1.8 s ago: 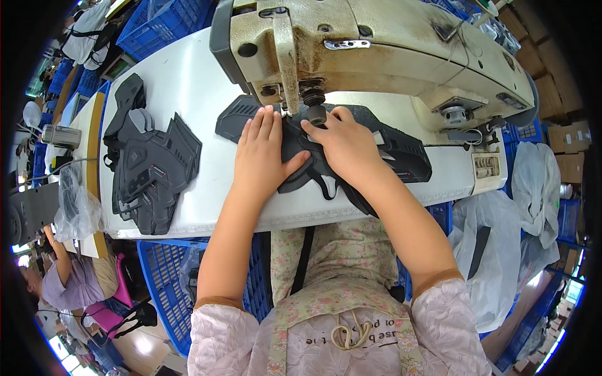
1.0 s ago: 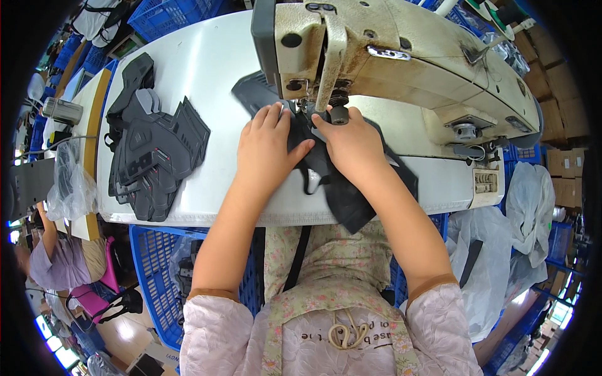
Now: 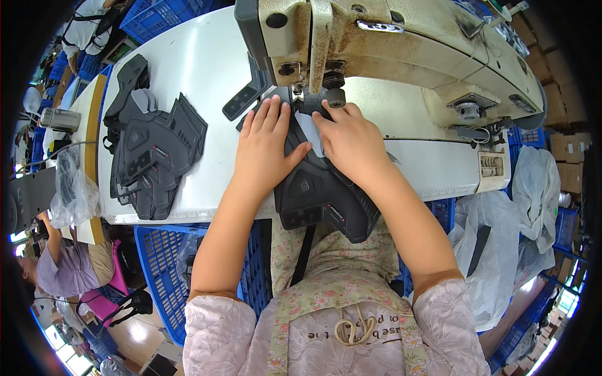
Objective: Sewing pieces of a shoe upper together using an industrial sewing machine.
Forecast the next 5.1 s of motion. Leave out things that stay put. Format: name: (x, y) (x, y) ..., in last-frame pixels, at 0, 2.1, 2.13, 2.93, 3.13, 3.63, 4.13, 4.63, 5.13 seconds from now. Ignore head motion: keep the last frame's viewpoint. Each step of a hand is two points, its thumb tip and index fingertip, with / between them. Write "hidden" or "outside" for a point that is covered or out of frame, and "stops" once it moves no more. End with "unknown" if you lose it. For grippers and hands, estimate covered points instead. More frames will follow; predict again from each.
black shoe upper with grey patch: (301, 155) (285, 144) (285, 141) (279, 143) (280, 142) (277, 141) (275, 140) (276, 135) (279, 128)
left hand: (305, 144)/(283, 104) (274, 122)/(278, 95) (273, 122)/(280, 95) (266, 117)/(287, 106) (265, 116)/(287, 106) (262, 123)/(289, 115) (262, 119)/(286, 112) (264, 117)/(288, 109) (265, 115)/(282, 106)
right hand: (326, 134)/(319, 115) (346, 134)/(324, 116) (345, 133)/(324, 115) (326, 142)/(311, 124) (324, 143)/(308, 126) (316, 151)/(302, 133) (313, 151)/(297, 133) (315, 145)/(299, 127) (318, 138)/(303, 123)

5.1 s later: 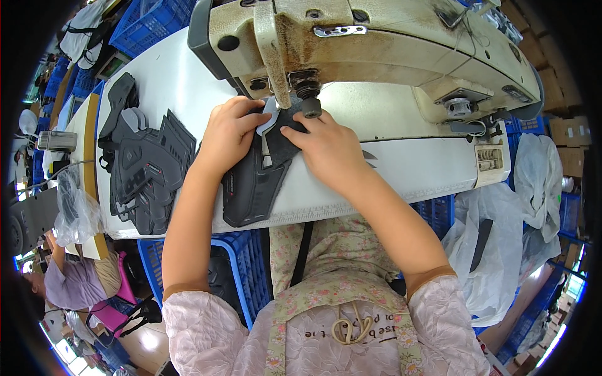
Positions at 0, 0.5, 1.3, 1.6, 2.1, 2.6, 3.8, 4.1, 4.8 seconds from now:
black shoe upper with grey patch: (265, 137) (277, 138) (284, 136) (287, 134) (282, 127) (284, 119) (277, 122) (280, 125) (278, 128)
left hand: (251, 125)/(267, 115) (257, 130)/(272, 112) (259, 136)/(272, 116) (262, 136)/(272, 116) (264, 129)/(273, 109) (270, 130)/(276, 108) (275, 127)/(270, 103) (283, 139)/(266, 103) (286, 145)/(265, 103)
right hand: (305, 145)/(290, 130) (308, 134)/(295, 128) (312, 113)/(304, 109) (307, 104)/(313, 104) (312, 101)/(313, 104) (318, 101)/(322, 102) (314, 123)/(303, 115) (312, 133)/(304, 121) (299, 156)/(301, 120)

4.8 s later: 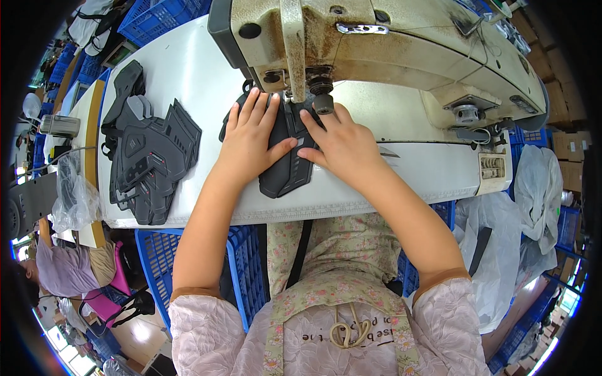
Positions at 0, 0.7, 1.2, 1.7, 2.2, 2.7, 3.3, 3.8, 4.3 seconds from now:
black shoe upper with grey patch: (285, 124) (287, 124) (286, 124) (286, 121) (285, 118) (283, 112) (281, 104) (277, 102) (285, 106)
left hand: (293, 142)/(273, 98) (291, 141)/(273, 96) (289, 138)/(274, 94) (292, 136)/(271, 97) (295, 146)/(271, 98) (293, 134)/(272, 94) (293, 121)/(274, 97) (292, 121)/(277, 95) (271, 131)/(270, 96)
right hand: (305, 154)/(309, 117) (303, 153)/(311, 118) (302, 151)/(311, 116) (309, 146)/(312, 119) (308, 143)/(312, 117) (305, 138)/(310, 112) (303, 122)/(314, 112) (301, 122)/(319, 117) (336, 100)/(341, 97)

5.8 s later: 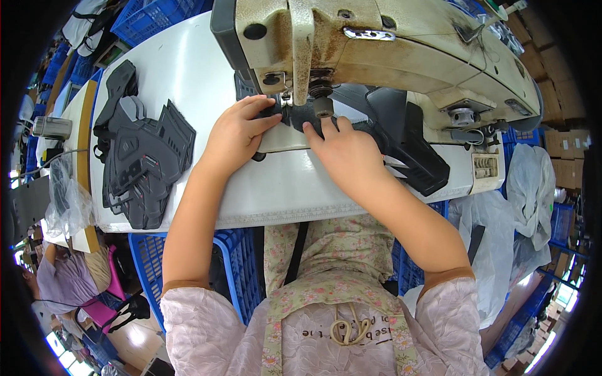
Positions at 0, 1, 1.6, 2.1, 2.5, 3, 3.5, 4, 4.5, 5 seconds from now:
black shoe upper with grey patch: (362, 113) (363, 112) (364, 110) (367, 110) (363, 109) (363, 109) (362, 107) (360, 108) (350, 110) (347, 115)
orange-handled thread snips: (389, 166) (389, 166) (389, 166) (389, 166) (389, 166) (389, 166) (389, 166) (389, 166) (479, 160) (508, 159)
grey sewing machine handwheel: (535, 113) (535, 113) (535, 113) (535, 113) (535, 113) (535, 113) (535, 113) (535, 113) (535, 113) (525, 106)
left hand: (259, 128)/(277, 117) (257, 116)/(279, 104) (256, 106)/(277, 95) (254, 106)/(275, 95) (256, 105)/(275, 95) (250, 108)/(268, 99) stops
right hand: (328, 147)/(314, 123) (316, 135)/(315, 122) (312, 129)/(313, 122) (311, 127)/(311, 118) (309, 119)/(303, 102) (310, 124)/(309, 107) (308, 124)/(308, 110) (309, 125)/(307, 108) (365, 166)/(361, 157) (522, 127)/(508, 122)

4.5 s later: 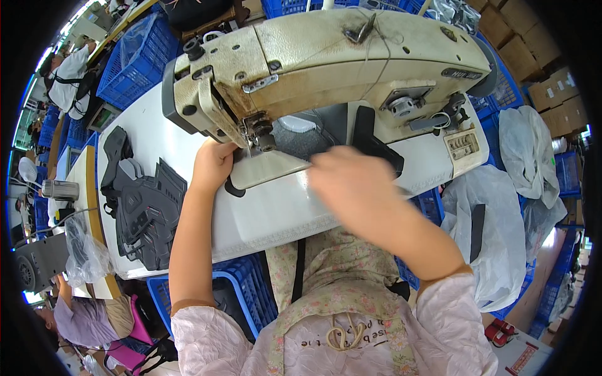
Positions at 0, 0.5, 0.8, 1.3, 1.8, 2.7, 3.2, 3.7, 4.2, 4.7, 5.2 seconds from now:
black shoe upper with grey patch: (315, 132) (313, 137) (311, 140) (307, 138) (190, 130) (212, 101) (214, 100) (213, 99) (213, 98) (214, 98) (208, 105)
orange-handled thread snips: (432, 138) (480, 129) hidden hidden hidden (345, 124) hidden hidden hidden (244, 124) (262, 142)
left hand: (225, 152)/(238, 142) (228, 152)/(240, 143) (227, 153)/(235, 146) (225, 148)/(235, 138) (229, 144)/(231, 134) (216, 136)/(209, 122) (221, 132)/(211, 118) (223, 131)/(213, 116) (223, 130)/(212, 116) (223, 131)/(212, 117) (221, 134)/(207, 121)
right hand: (327, 180)/(322, 173) (488, 92)/(475, 93) (491, 56)/(483, 72) (469, 90)/(465, 91) (328, 143)/(324, 109) (346, 115)/(337, 107) (330, 82)/(328, 84) (272, 88)/(276, 91) (246, 105)/(254, 105) (245, 119)/(258, 116) (318, 122)/(319, 115)

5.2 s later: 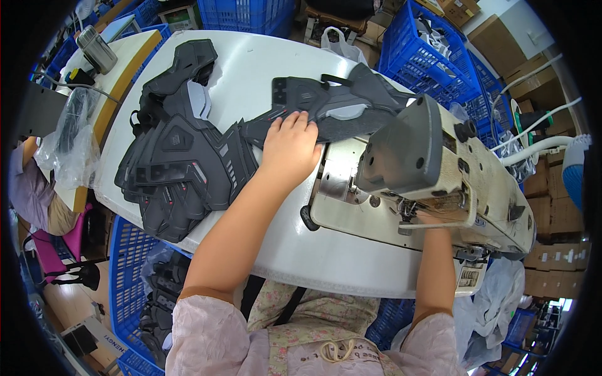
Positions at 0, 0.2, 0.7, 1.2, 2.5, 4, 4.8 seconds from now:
black shoe upper with grey patch: (325, 111) (316, 107) (292, 63) (209, 231) (202, 259) (166, 332) hidden
orange-handled thread snips: (362, 194) (365, 208) (372, 243) (336, 276) (315, 313) (317, 309) (367, 328)
left hand: (316, 147)/(311, 123) (322, 139)/(315, 117) (260, 126)/(284, 21) (190, 300)/(192, 275) (201, 319)/(204, 313) (183, 348)/(179, 336) (203, 178)/(210, 159)
right hand: (394, 198)/(395, 190) (398, 205)/(400, 197) (366, 251)/(371, 229) (310, 295)/(322, 249) (283, 324)/(314, 291) (316, 311)/(305, 297) (376, 324)/(383, 311)

